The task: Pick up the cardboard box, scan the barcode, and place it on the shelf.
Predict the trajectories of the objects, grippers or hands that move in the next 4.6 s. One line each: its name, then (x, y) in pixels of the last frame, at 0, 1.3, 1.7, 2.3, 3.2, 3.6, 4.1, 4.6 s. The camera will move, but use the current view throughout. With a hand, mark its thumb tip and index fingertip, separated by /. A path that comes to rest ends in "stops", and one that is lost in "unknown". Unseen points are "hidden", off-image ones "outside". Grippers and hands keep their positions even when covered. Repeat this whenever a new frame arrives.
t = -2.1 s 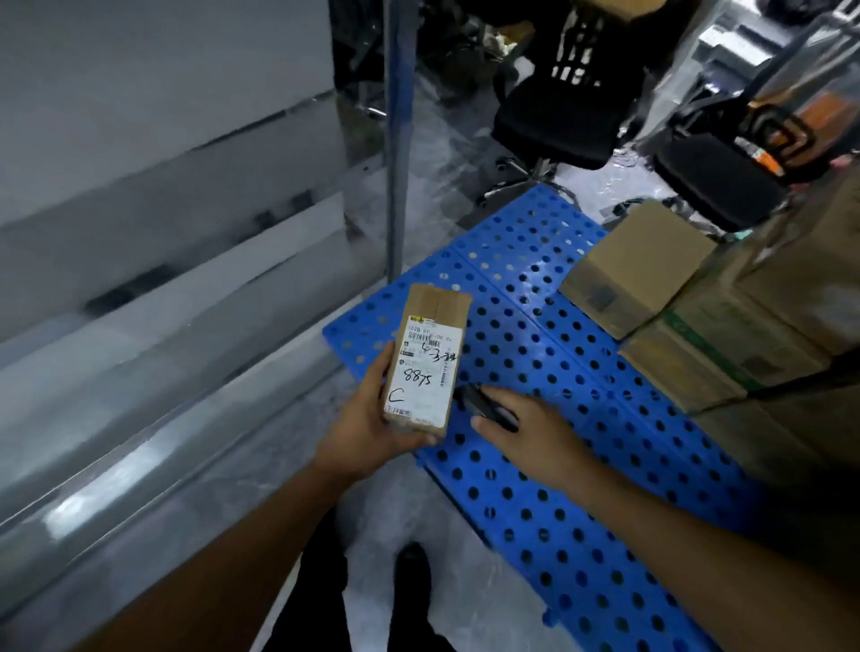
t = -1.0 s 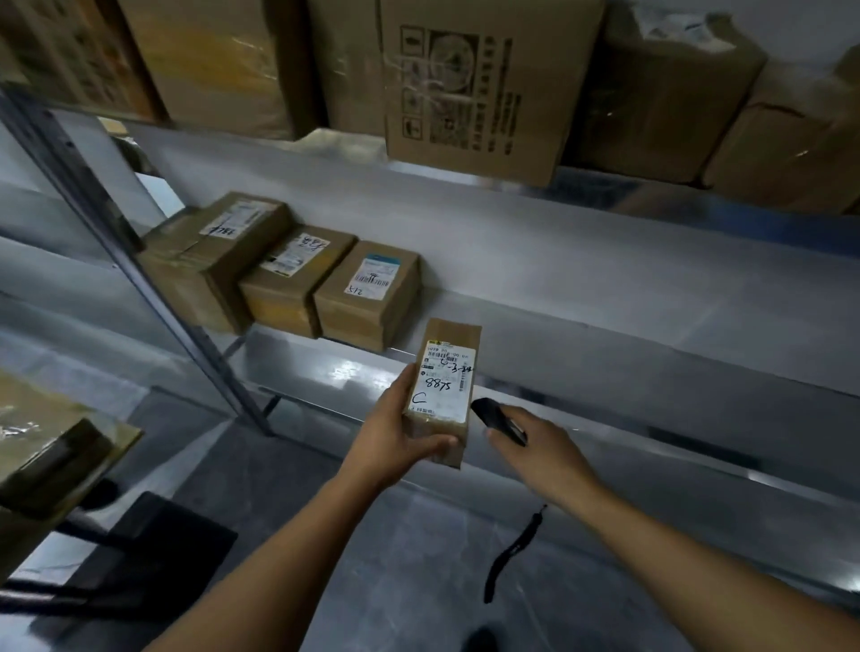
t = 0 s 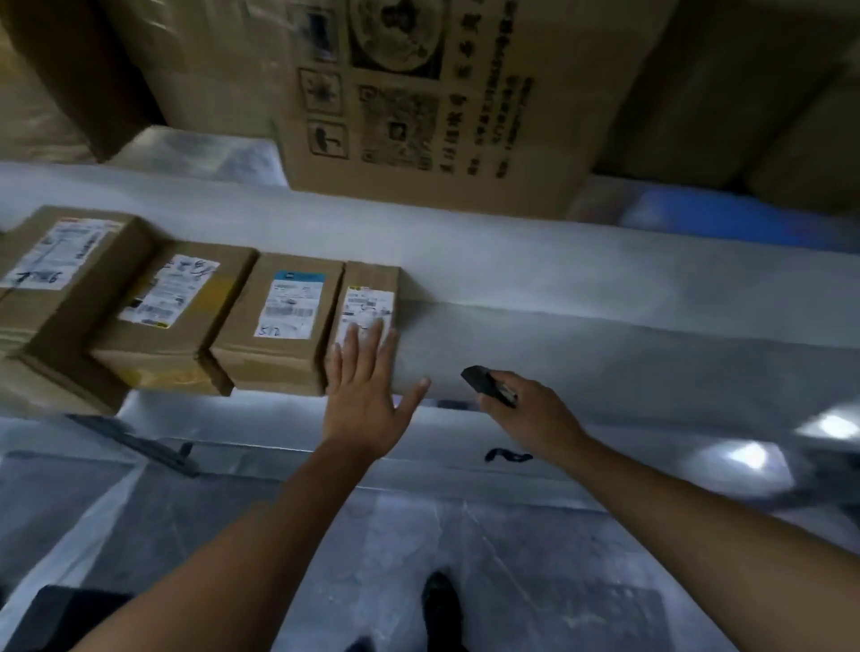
black handheld barcode scanner: (488, 386) hidden hidden hidden outside outside outside outside

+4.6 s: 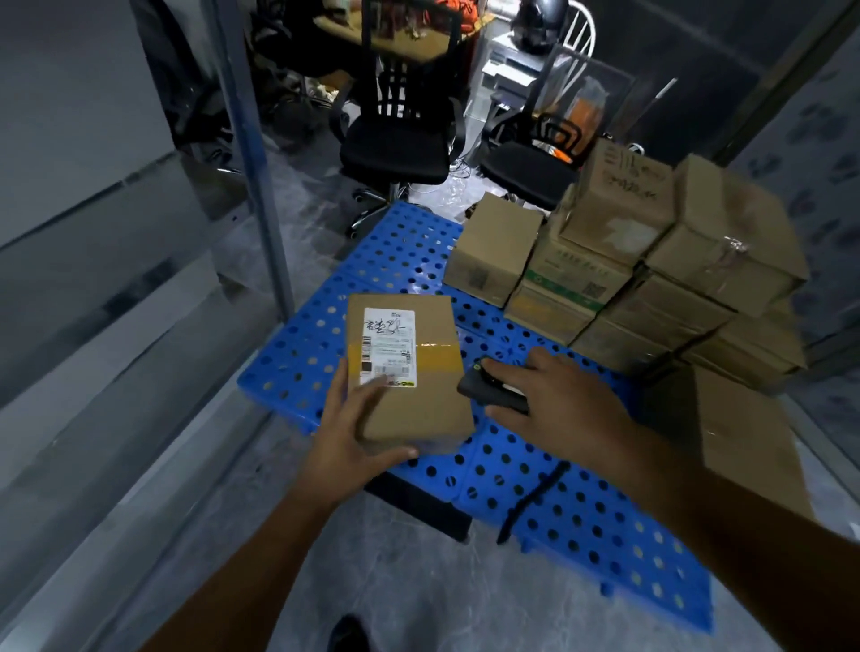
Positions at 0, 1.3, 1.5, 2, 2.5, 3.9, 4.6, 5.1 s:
black handheld barcode scanner: (492, 390) (306, 410) (89, 474) outside outside (806, 646) outside (771, 567)
cardboard box with yellow tape stripe: (407, 370) (158, 471) outside hidden hidden hidden hidden hidden
cardboard box with label and small square sticker: (732, 437) (732, 437) (732, 437) (732, 437) (732, 437) (732, 437) (681, 467) (633, 461)
left hand: (418, 451)/(386, 374) (239, 554)/(130, 533) outside unknown
right hand: (487, 404)/(485, 352) (300, 423)/(284, 384) (73, 502)/(53, 450) outside outside outside/(801, 586) outside (768, 575)/(770, 535)

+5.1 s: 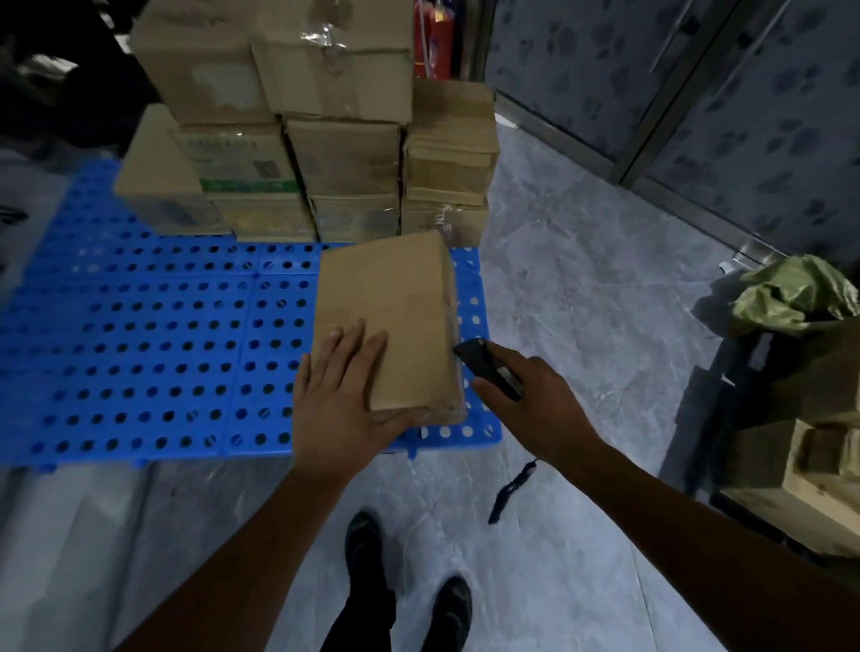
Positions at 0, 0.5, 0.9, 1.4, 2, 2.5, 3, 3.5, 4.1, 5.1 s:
black handheld barcode scanner: (488, 368) (339, 330) (314, 314) (238, 309) (245, 285) (296, 339) outside outside outside (8, 348)
cardboard box with label and small square sticker: (390, 327) (212, 300) (166, 286) (71, 307) (131, 307) (115, 377) outside hidden hidden hidden
left hand: (426, 405)/(376, 334) (290, 385)/(259, 318) (274, 378)/(226, 280) (158, 404)/(97, 311) (192, 387)/(138, 324) (211, 455)/(137, 406) outside unknown
right hand: (478, 379)/(489, 338) (322, 347)/(339, 290) (303, 330)/(313, 273) (227, 328)/(228, 274) (241, 299)/(220, 258) (288, 357)/(274, 323) outside outside outside outside/(11, 303)

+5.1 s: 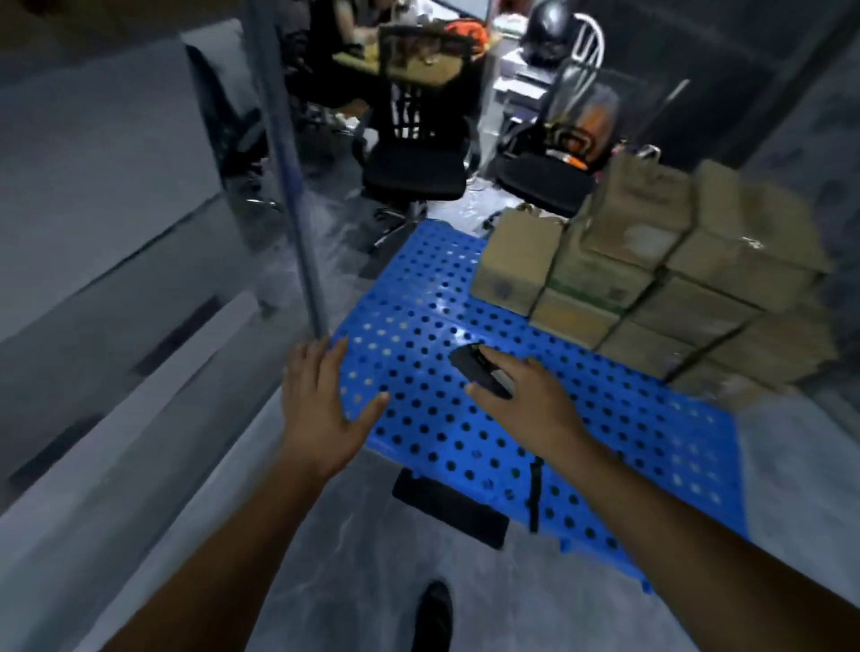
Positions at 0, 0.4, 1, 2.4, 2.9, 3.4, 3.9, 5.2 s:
black handheld barcode scanner: (481, 371) (566, 346) (555, 327) (495, 355) (477, 334) (488, 321) (509, 335) outside
cardboard box with scribbled label: (517, 259) (517, 259) (513, 248) (408, 307) (423, 289) (431, 298) (432, 298) outside
left hand: (387, 392)/(343, 345) (484, 358)/(456, 330) (514, 296)/(508, 256) (424, 373)/(415, 309) (399, 330)/(391, 297) (419, 347)/(410, 300) (422, 353)/(412, 301) outside
right hand: (468, 381)/(484, 339) (557, 352)/(572, 322) (545, 324)/(564, 314) (485, 361)/(502, 338) (462, 339)/(484, 316) (480, 328)/(487, 298) (499, 340)/(505, 320) outside

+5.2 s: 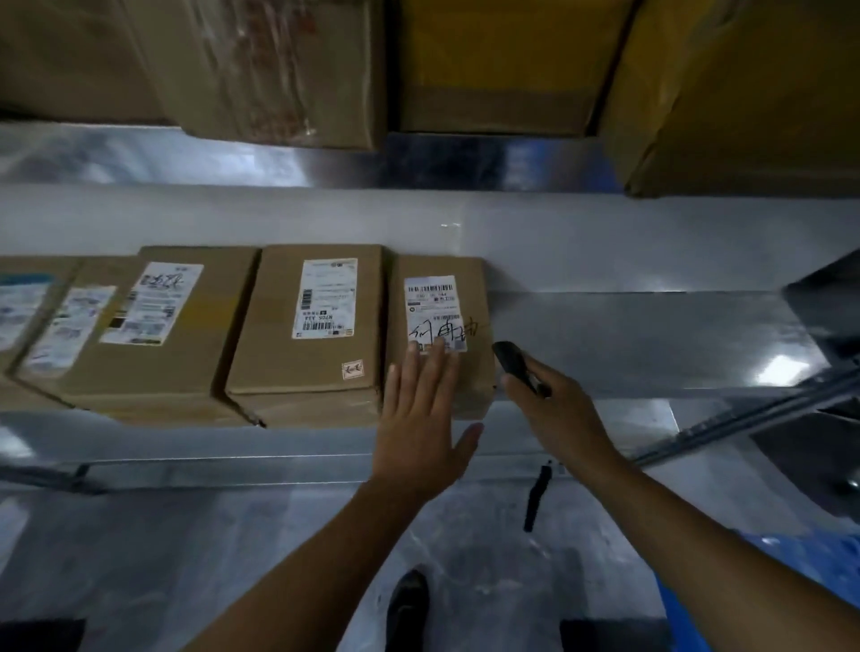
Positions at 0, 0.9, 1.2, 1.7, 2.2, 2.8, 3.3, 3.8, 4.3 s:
black handheld barcode scanner: (520, 368) outside hidden hidden hidden outside outside outside outside
left hand: (478, 417)/(445, 348) outside unknown
right hand: (505, 373)/(505, 343) outside unknown

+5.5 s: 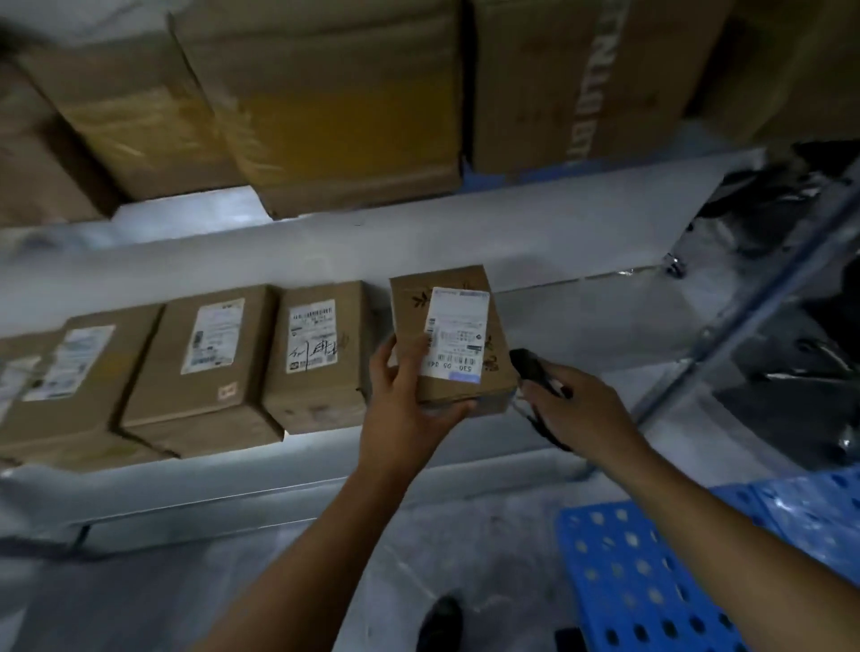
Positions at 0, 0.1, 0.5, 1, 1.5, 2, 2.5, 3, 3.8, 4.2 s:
black handheld barcode scanner: (537, 372) (520, 368) (474, 361) (696, 465) outside outside outside outside outside outside
small cardboard box with black Chinese print: (451, 336) (436, 338) (398, 328) (411, 331) hidden hidden hidden hidden hidden hidden
left hand: (475, 407)/(426, 329) (462, 401)/(414, 331) (454, 388)/(413, 334) (617, 441)/(583, 359) outside outside outside outside/(770, 645) outside/(748, 594) outside/(758, 614)
right hand: (525, 379)/(525, 352) (506, 375)/(507, 352) (463, 365)/(468, 348) (674, 467)/(692, 440) outside outside outside outside outside outside

